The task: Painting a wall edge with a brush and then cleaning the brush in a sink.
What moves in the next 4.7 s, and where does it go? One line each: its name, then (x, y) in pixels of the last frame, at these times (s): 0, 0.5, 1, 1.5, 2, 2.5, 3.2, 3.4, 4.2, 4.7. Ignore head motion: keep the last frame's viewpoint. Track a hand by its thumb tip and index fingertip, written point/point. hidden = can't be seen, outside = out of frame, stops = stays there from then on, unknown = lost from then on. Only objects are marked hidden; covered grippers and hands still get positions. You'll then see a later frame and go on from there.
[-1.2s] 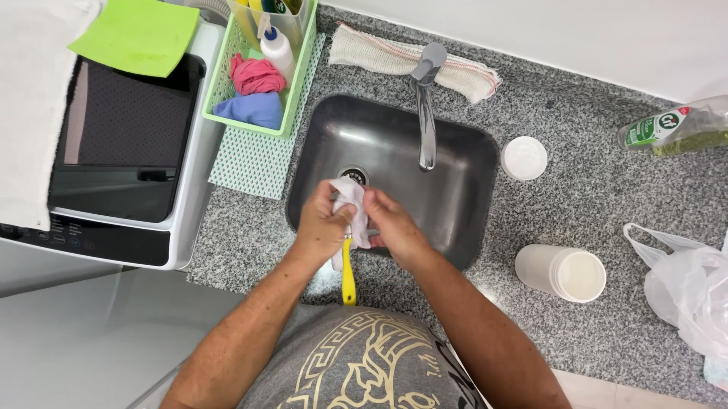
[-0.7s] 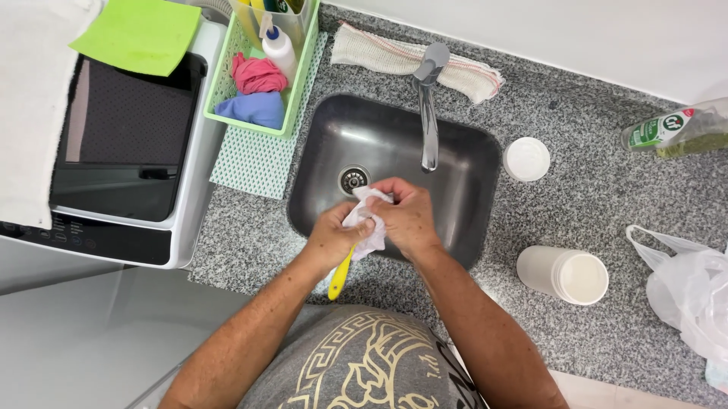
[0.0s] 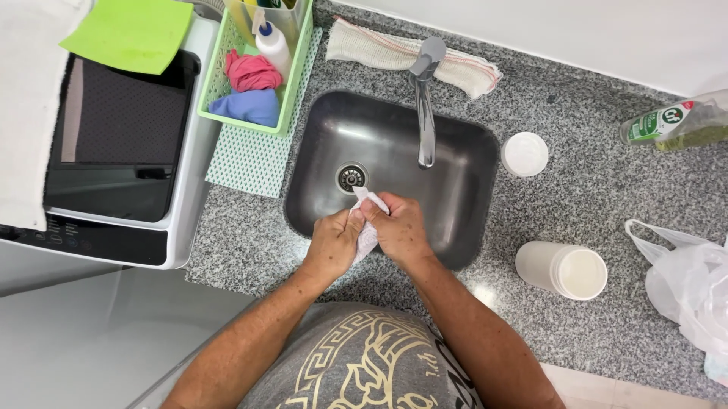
small yellow-handled paintbrush: (346, 253) (345, 257) (345, 230) (356, 220) (377, 213) (359, 219) (356, 236) (363, 219) (350, 224) (352, 227)
crumpled white wipe: (366, 222) (369, 228) (357, 203) (337, 189) (310, 186) (326, 196) (310, 192) (317, 201) (329, 201) (319, 201)
left hand: (360, 209)/(365, 231) (361, 208)/(367, 234) (341, 201)/(355, 200) (326, 192)/(335, 189) (308, 190)/(306, 172) (322, 205)/(333, 185) (298, 181)/(297, 178) (304, 187)/(300, 178) (321, 204)/(327, 177) (327, 203)/(326, 191)
right hand: (363, 201)/(361, 210) (371, 200)/(374, 206) (378, 205)/(385, 205) (358, 241)/(360, 210) (385, 230)/(380, 224) (371, 227)/(364, 231) (370, 245)/(367, 251) (372, 225)/(367, 235) (356, 230)/(353, 241) (357, 237)/(357, 246)

